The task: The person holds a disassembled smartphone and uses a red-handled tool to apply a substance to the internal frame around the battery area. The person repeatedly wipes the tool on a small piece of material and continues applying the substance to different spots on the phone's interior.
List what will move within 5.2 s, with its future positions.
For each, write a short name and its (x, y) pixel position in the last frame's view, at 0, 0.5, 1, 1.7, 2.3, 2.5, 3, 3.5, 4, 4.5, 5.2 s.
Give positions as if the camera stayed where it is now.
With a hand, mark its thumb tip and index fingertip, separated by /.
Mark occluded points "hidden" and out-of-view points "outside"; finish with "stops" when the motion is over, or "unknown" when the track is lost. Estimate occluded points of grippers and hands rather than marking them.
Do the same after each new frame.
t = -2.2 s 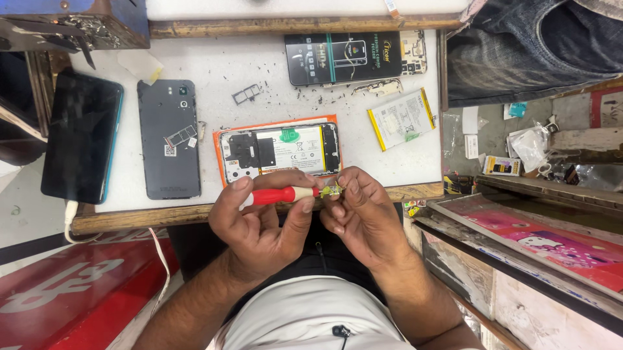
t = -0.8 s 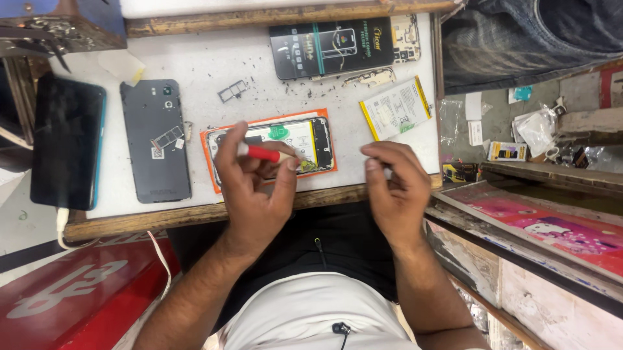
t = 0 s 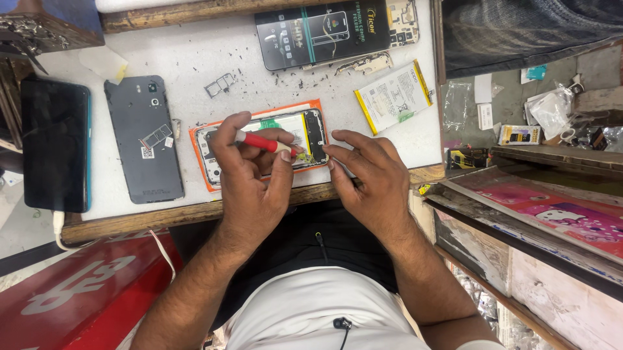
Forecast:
red-handled screwdriver: (274, 147) (267, 149) (271, 149) (322, 176) (320, 162) (322, 162) (325, 162) (328, 161) (330, 170) (249, 148) (121, 139)
left hand: (283, 153)/(252, 117) (278, 154)/(244, 119) (280, 155)/(248, 120) (337, 190)/(355, 180) (322, 179)/(344, 164) (329, 179)/(348, 159) (329, 179)/(347, 161) (336, 173)/(357, 162) (345, 173)/(369, 173) (263, 146)/(246, 137) (139, 134)/(63, 128)
right hand: (331, 163)/(328, 147) (331, 163)/(327, 148) (331, 163)/(328, 147) (326, 170)/(325, 146) (319, 167)/(321, 147) (319, 167)/(325, 149) (332, 165)/(328, 143) (332, 161)/(333, 146) (331, 162)/(336, 144) (332, 160)/(336, 138) (337, 157)/(339, 138)

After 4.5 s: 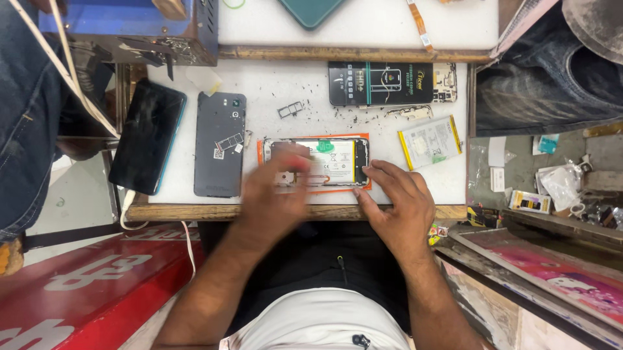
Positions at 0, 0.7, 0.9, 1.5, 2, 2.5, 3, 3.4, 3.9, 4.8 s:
red-handled screwdriver: (298, 164) (190, 141) (222, 155) (343, 188) (331, 180) (347, 188) (343, 188) (333, 186) (341, 186) (324, 154)
left hand: (307, 166)/(300, 154) (202, 140)/(152, 123) (242, 157)/(184, 132) (362, 190)/(339, 174) (349, 183)/(320, 155) (370, 193)/(358, 182) (361, 193)/(346, 176) (349, 190)/(323, 159) (360, 191)/(336, 168) (341, 161)/(309, 125)
right hand: (361, 190)/(368, 170) (366, 187)/(371, 170) (366, 190)/(371, 174) (362, 197)/(366, 189) (367, 193)/(373, 189) (363, 194)/(368, 188) (367, 195)/(369, 191) (361, 191)/(366, 188) (360, 195)/(367, 192) (348, 195)/(364, 170)

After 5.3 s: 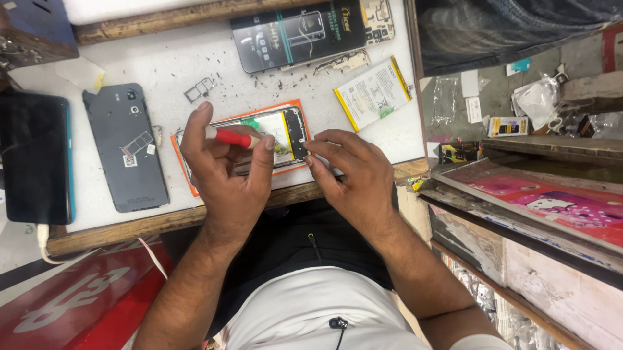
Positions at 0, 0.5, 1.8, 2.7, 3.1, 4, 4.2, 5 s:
red-handled screwdriver: (248, 142) (247, 178) (296, 195) (224, 90) (240, 87) stops
left hand: (268, 141)/(210, 110) (272, 177)/(193, 155) (325, 192)/(254, 197) (245, 91)/(179, 49) (258, 85)/(198, 43) (255, 85)/(197, 51) stops
right hand: (309, 160)/(309, 145) (325, 163)/(322, 164) (355, 171)/(342, 172) (308, 184)/(300, 160) (289, 192)/(285, 161) stops

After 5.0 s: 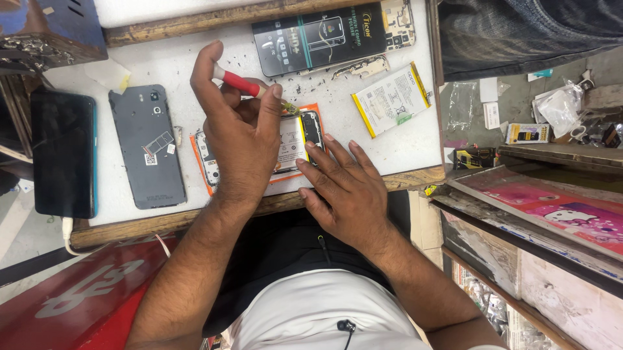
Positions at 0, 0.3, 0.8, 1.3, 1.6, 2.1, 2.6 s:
red-handled screwdriver: (257, 91) (253, 92) (254, 95) (265, 104) (304, 116) hidden hidden
left hand: (274, 88)/(220, 56) (269, 87)/(215, 56) (271, 91)/(216, 62) (282, 99)/(234, 73) (315, 119)/(325, 106) (302, 117)/(316, 90) (313, 116)/(327, 83)

